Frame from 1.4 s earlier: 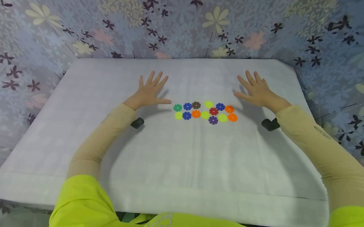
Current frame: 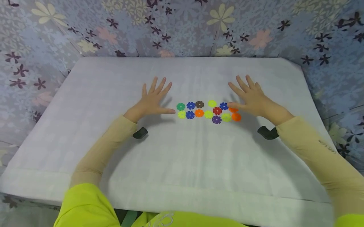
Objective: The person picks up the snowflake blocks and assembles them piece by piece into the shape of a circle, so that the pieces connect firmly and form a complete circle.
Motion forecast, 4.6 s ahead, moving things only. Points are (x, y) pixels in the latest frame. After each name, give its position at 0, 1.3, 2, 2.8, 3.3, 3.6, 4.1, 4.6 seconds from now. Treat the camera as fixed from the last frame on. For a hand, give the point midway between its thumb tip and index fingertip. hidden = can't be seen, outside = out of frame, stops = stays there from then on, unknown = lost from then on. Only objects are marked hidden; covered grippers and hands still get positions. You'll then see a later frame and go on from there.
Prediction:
left hand: (178, 98) (189, 116) (188, 114) (188, 113) (189, 116) (190, 118) (190, 115) (189, 113)
right hand: (232, 94) (195, 113) (197, 115) (199, 110) (197, 114) (196, 115) (196, 112) (204, 110)

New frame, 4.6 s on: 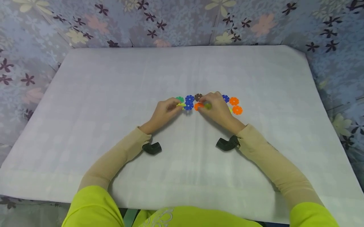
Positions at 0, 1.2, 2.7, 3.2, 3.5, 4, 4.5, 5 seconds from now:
yellow-green snowflake block: (181, 105) (181, 106) (183, 119) (181, 121) (180, 121) (181, 121) (179, 120) (178, 121)
blue snowflake block: (189, 106) (188, 108) (187, 113) (184, 114) (184, 114) (184, 113) (182, 113) (182, 114)
orange snowflake block: (198, 107) (196, 106) (191, 106) (188, 108) stops
blue snowflake block: (190, 98) (190, 98) (190, 98) (190, 98) (193, 105) (197, 107) stops

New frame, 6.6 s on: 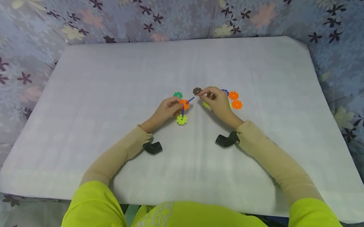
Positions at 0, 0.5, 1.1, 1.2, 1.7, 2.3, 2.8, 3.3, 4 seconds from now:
yellow-green snowflake block: (181, 120) (180, 117) (182, 119) (181, 120) (181, 121) (180, 122) (179, 122) (186, 131) (180, 131)
blue snowflake block: (183, 112) (182, 110) (183, 113) (183, 113) (183, 115) (182, 116) (183, 116) (187, 124) (181, 124)
orange snowflake block: (184, 105) (185, 103) (187, 105) (187, 106) (187, 108) (187, 110) (187, 110) (187, 117) (182, 116)
blue snowflake block: (191, 100) (192, 98) (194, 101) (194, 102) (194, 104) (194, 106) (194, 107) (192, 110) (188, 110)
yellow-green snowflake block: (206, 104) (207, 104) (204, 98) (204, 98) (202, 101) (201, 104) (201, 105) (196, 104) (194, 106)
left hand: (188, 107) (190, 104) (193, 104) (193, 104) (193, 106) stops
right hand: (205, 96) (211, 104) (209, 98) (208, 97) (207, 99) (205, 102) (204, 103) (205, 101) (216, 108)

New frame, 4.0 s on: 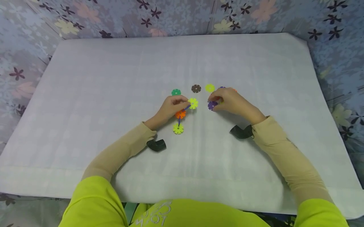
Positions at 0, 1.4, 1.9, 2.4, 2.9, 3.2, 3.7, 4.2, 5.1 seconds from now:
yellow-green snowflake block: (179, 129) (188, 134) (188, 133) (187, 134) (191, 130) (200, 126) (192, 132) (184, 135) (196, 144)
blue snowflake block: (179, 122) (187, 127) (186, 126) (185, 127) (188, 123) (194, 121) (189, 125) (183, 127) (191, 138)
orange snowflake block: (181, 114) (183, 119) (182, 119) (182, 118) (183, 116) (189, 115) (184, 118) (180, 119) (185, 132)
blue snowflake block: (187, 108) (186, 111) (186, 111) (185, 111) (185, 108) (187, 107) (186, 111) (184, 112) (184, 125)
yellow-green snowflake block: (193, 103) (190, 104) (190, 104) (190, 105) (189, 101) (189, 100) (189, 103) (189, 106) (184, 116)
purple snowflake block: (213, 105) (198, 102) (197, 102) (197, 102) (195, 97) (192, 94) (195, 99) (196, 104) (190, 110)
yellow-green snowflake block: (210, 88) (210, 88) (209, 87) (208, 95) (211, 92) (206, 97) (203, 98) (202, 103) (195, 105)
right hand: (215, 106) (215, 96) (213, 94) (213, 98) (214, 94) (210, 95) (209, 97) (207, 101) (204, 101)

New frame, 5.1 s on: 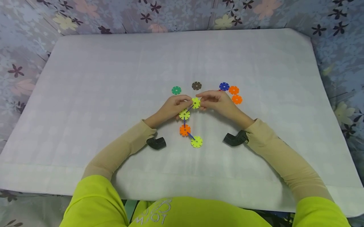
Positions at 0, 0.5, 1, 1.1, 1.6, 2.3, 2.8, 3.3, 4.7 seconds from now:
yellow-green snowflake block: (197, 142) (198, 139) (202, 139) (204, 137) (206, 138) (207, 140) (210, 139) (210, 137) (214, 131)
blue snowflake block: (191, 136) (193, 133) (196, 134) (199, 132) (199, 133) (200, 135) (202, 136) (203, 133) (206, 130)
orange snowflake block: (185, 131) (187, 127) (189, 129) (191, 127) (192, 130) (193, 132) (194, 133) (195, 130) (198, 130)
blue snowflake block: (184, 123) (186, 119) (187, 121) (189, 120) (189, 121) (190, 124) stops
brown snowflake block: (196, 86) (196, 86) (201, 99) (202, 99) (202, 97) (201, 99) (200, 101) (196, 95) (195, 98)
right hand: (205, 98) (205, 97) (207, 101) (208, 99) (208, 97) (207, 100) (206, 102) (214, 88) (211, 93)

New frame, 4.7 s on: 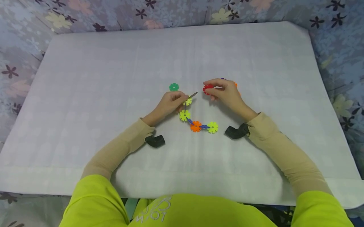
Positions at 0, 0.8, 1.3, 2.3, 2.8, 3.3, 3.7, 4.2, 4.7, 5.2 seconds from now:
yellow-green snowflake block: (212, 127) (212, 129) (209, 133) (213, 130) (213, 130) (213, 130) (214, 133) (215, 134) (214, 135) (212, 133)
blue snowflake block: (204, 127) (204, 129) (201, 131) (204, 130) (204, 131) (205, 132) (205, 133) (206, 135) (206, 135) (204, 133)
orange snowflake block: (196, 127) (195, 128) (193, 130) (195, 130) (196, 132) (197, 133) (197, 135) (198, 136) (198, 135) (195, 133)
blue snowflake block: (190, 122) (190, 123) (188, 124) (189, 126) (189, 128) (189, 129) (190, 131) (191, 132) (191, 130) (189, 128)
yellow-green snowflake block: (185, 115) (184, 117) (183, 117) (184, 121) (183, 123) (183, 125) (184, 127) (184, 127) (185, 125) (183, 123)
purple snowflake block: (185, 108) (186, 109) (184, 110) (182, 113) (181, 115) (182, 117) (182, 119) (184, 119) (184, 117) (181, 116)
yellow-green snowflake block: (188, 101) (188, 103) (188, 104) (183, 105) (181, 107) (180, 109) (181, 111) (182, 111) (183, 109) (180, 108)
brown snowflake block: (193, 95) (193, 98) (192, 100) (187, 99) (186, 101) (186, 102) (186, 104) (186, 104) (186, 102) (184, 100)
red snowflake block: (208, 90) (201, 92) (200, 96) (193, 94) (193, 95) (191, 97) (192, 98) (192, 98) (191, 96) (189, 95)
blue snowflake block: (222, 82) (222, 82) (222, 82) (222, 81) (220, 85) (201, 95) (199, 97) (199, 97) (200, 94) (197, 94)
yellow-green snowflake block: hidden hidden hidden (225, 98) (225, 98) hidden hidden hidden (225, 98) (211, 93)
right hand: (209, 89) (206, 91) (207, 96) (224, 82) (223, 86) (209, 98) (207, 99) (206, 96) (227, 99) (216, 94)

